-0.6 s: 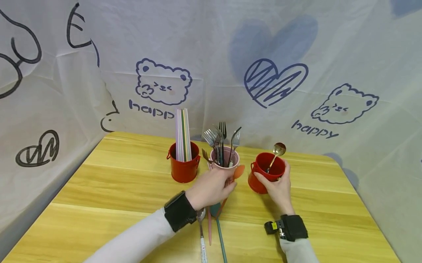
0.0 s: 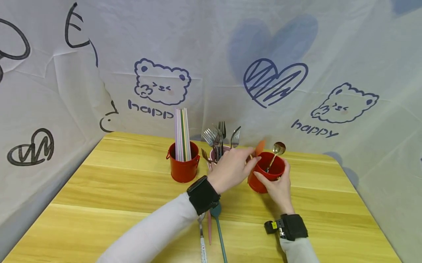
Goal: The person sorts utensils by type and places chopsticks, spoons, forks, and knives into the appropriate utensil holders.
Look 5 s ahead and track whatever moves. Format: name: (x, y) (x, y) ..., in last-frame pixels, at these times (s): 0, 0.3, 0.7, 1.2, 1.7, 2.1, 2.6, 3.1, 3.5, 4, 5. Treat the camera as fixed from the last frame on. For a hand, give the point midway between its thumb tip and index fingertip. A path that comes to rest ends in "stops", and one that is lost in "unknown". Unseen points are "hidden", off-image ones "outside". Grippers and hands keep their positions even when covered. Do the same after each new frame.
orange plastic spoon: (251, 159) (257, 148) (265, 150) (274, 161) stops
left hand: (254, 157) (259, 144) (264, 143) (261, 159) (250, 171) (242, 178) (228, 185) (212, 188) (206, 205) (202, 220) (204, 219)

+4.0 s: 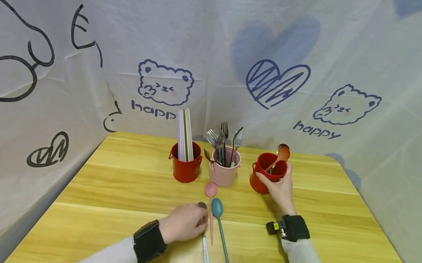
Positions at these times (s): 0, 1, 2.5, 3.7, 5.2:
steel spoon with white handle: (204, 237) (202, 238) (198, 221) (256, 173) (275, 162)
left hand: (205, 220) (206, 220) (209, 204) (257, 169) (267, 162)

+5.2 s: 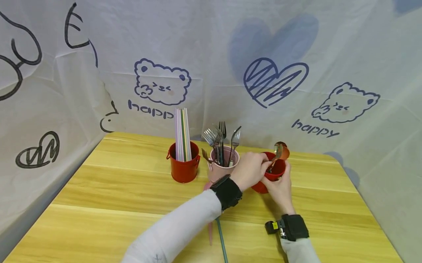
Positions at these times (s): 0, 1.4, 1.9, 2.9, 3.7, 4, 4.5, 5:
pink plastic spoon: (210, 228) (210, 228) (210, 228) (210, 212) (203, 213) (202, 212) (202, 210) (214, 212)
left hand: (265, 162) (234, 191) (223, 199) (212, 217) (208, 207) (207, 203) (208, 198) (218, 199)

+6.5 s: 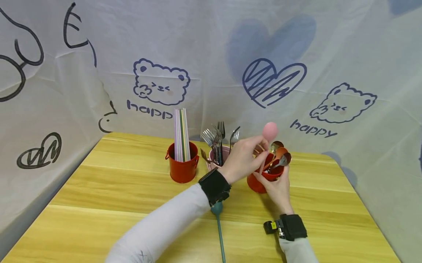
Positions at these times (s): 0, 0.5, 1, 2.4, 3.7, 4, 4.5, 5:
pink plastic spoon: (265, 151) (270, 146) (270, 160) (275, 160) stops
teal plastic spoon: (220, 229) (220, 229) (220, 229) (220, 229) (219, 229) (218, 229) (212, 227) (210, 222)
left hand: (264, 150) (270, 143) (264, 156) (246, 187) (220, 218) (219, 219) (216, 217) (215, 217)

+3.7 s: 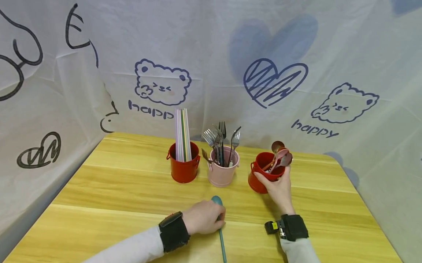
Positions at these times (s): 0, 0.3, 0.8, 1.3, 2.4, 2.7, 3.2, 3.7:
teal plastic spoon: (220, 229) (219, 229) (213, 227) (211, 222) (238, 187) (248, 174) (259, 150) hidden
left hand: (221, 219) (220, 219) (217, 218) (216, 217) (239, 185) (248, 171) (260, 147) unknown

